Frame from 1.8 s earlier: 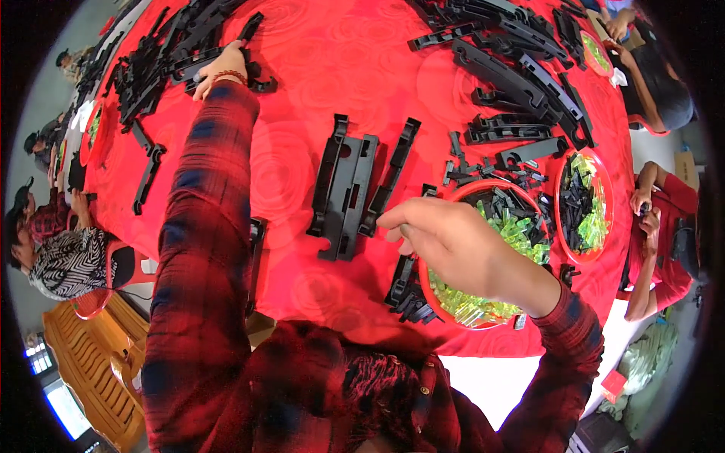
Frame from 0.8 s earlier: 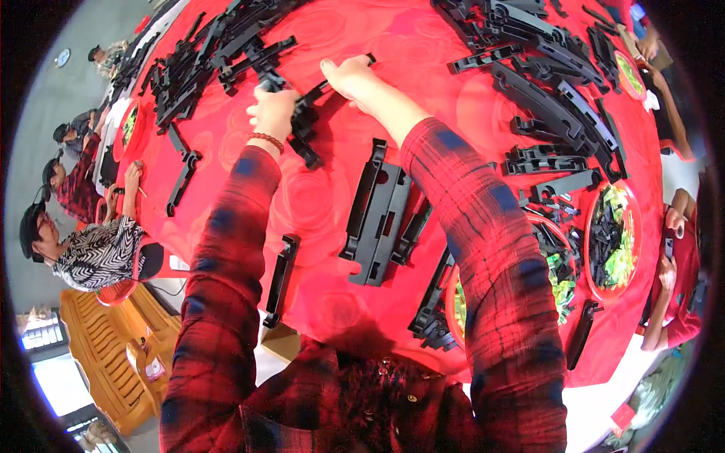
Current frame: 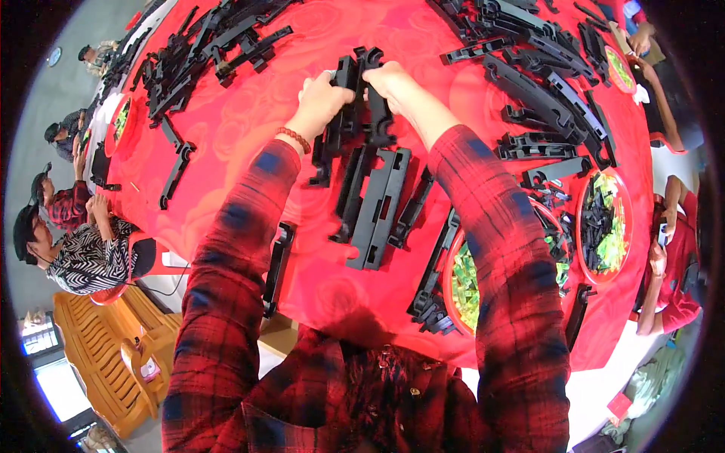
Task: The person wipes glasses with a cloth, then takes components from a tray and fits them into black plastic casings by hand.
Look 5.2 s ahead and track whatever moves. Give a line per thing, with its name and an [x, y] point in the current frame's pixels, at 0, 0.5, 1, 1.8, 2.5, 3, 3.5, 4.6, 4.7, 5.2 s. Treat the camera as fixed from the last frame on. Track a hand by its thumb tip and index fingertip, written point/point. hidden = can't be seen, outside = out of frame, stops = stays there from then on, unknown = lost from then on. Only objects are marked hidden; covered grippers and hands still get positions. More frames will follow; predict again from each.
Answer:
long black plastic casing: [375, 100] [400, 157] [422, 177] [410, 172] [410, 172] [416, 162] [398, 224] [368, 313] stops
bunch of black plastic casings: [336, 119] [352, 171] [377, 198] [363, 228] stops
left hand: [341, 98]/[328, 80] [374, 139]/[387, 115] [390, 177]/[389, 153] [334, 192]/[329, 171] [349, 197]/[348, 174] [406, 202]/[385, 178] [382, 278]/[360, 240] [346, 430]/[355, 422] outside outside
right hand: [369, 83]/[363, 85] [393, 116]/[385, 121] [417, 197]/[414, 189] [481, 308]/[472, 290] [435, 332]/[422, 323] [423, 336]/[410, 329] [409, 358]/[396, 350] [443, 333]/[448, 317] [436, 327]/[444, 306] [431, 306]/[449, 281]

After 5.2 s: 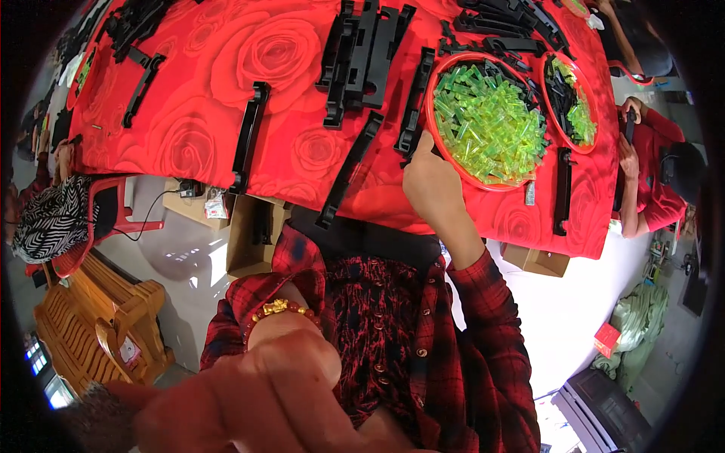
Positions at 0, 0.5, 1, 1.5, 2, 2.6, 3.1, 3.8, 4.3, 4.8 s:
long black plastic casing: [351, 168] [351, 168] [351, 168] [355, 155] [382, 191] [373, 165] [375, 171] [380, 169] stops
small translucent green vial: hidden hidden hidden hidden hidden hidden hidden [443, 125] [380, 170] [377, 174]
left hand: outside outside [315, 360]/[324, 273] [349, 189]/[331, 164] [351, 203]/[353, 155] [356, 154]/[382, 151] [362, 160]/[384, 159] [363, 164]/[387, 155] stops
right hand: [415, 164]/[428, 137] [442, 200]/[457, 173] [431, 197]/[437, 173] [431, 199]/[432, 182] [418, 200]/[423, 164] [391, 226]/[403, 191] [478, 116]/[483, 110] [454, 131]/[452, 123] [389, 167]/[389, 156] [385, 168]/[388, 161]

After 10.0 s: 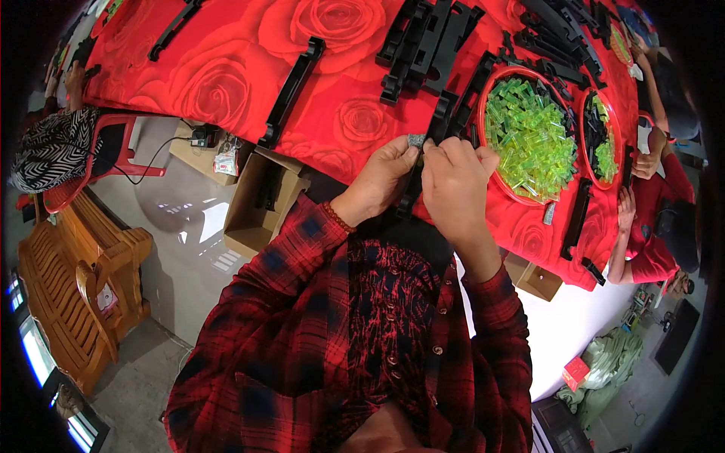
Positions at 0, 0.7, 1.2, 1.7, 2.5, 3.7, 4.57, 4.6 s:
long black plastic casing: [425, 153] [432, 154] [439, 159] [439, 160] [435, 156] [441, 155] [438, 144] [438, 144]
left hand: [416, 147]/[433, 142] [426, 161]/[437, 148] [427, 175]/[436, 144] [427, 181]/[437, 142] [426, 178]/[432, 135] [433, 178]/[432, 131] [427, 174]/[413, 114] [427, 174]/[412, 114]
right hand: [429, 161]/[428, 148] [442, 159]/[443, 152] [446, 157]/[450, 150] [448, 153]/[451, 149] [442, 155]/[445, 145] [451, 151]/[451, 147] [442, 148]/[463, 129] [443, 147]/[464, 128]

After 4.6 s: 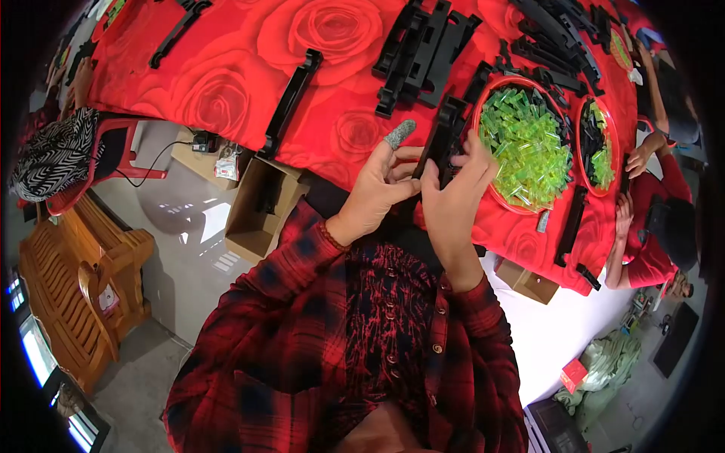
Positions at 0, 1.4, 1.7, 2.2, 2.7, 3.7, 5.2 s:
long black plastic casing: [432, 156] [426, 164] [425, 165] [418, 168] [418, 167] [409, 172] [429, 168]
small translucent green vial: hidden [421, 165] hidden hidden hidden [405, 161] [432, 166]
left hand: [421, 185]/[408, 126] [414, 191]/[420, 147] [415, 178]/[424, 151] [407, 165]/[419, 147] [404, 167]/[416, 145] [392, 154]/[418, 155] [415, 173]/[431, 161]
right hand: [437, 159]/[458, 141] [423, 174]/[419, 149] [424, 169]/[426, 152] [412, 177]/[423, 162] [412, 175]/[422, 169] [439, 177]/[431, 156] [439, 174]/[436, 160]

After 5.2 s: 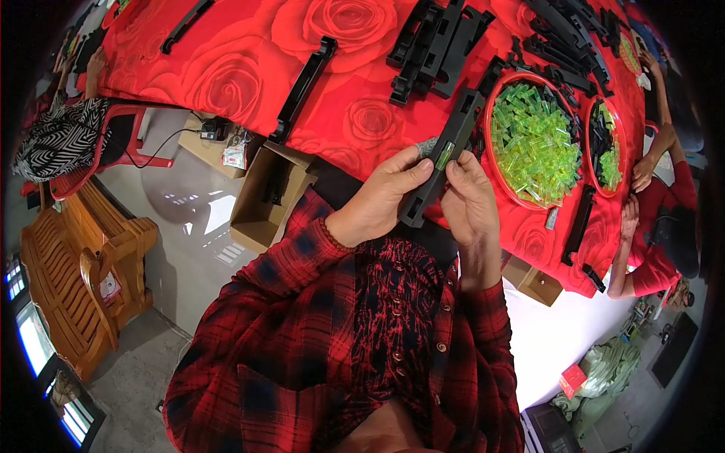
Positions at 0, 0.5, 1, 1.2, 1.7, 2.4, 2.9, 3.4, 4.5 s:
long black plastic casing: [442, 157] [446, 149] [439, 159] [442, 158] [433, 158] [428, 163] [431, 169] [433, 167] [426, 161]
left hand: [428, 161]/[444, 150] [435, 171]/[438, 139] [428, 169]/[444, 149] [429, 176]/[445, 149] [418, 150]/[439, 145] [413, 142]/[439, 149] [413, 151]/[435, 156] [418, 148]/[442, 153] [409, 142]/[433, 144]
right hand: [452, 164]/[449, 150] [444, 167]/[444, 154] [454, 165]/[467, 145] [441, 168]/[456, 143] [429, 164]/[439, 151] [425, 163]/[432, 157] [424, 172]/[430, 170] [433, 171]/[432, 169] [434, 167]/[432, 150]

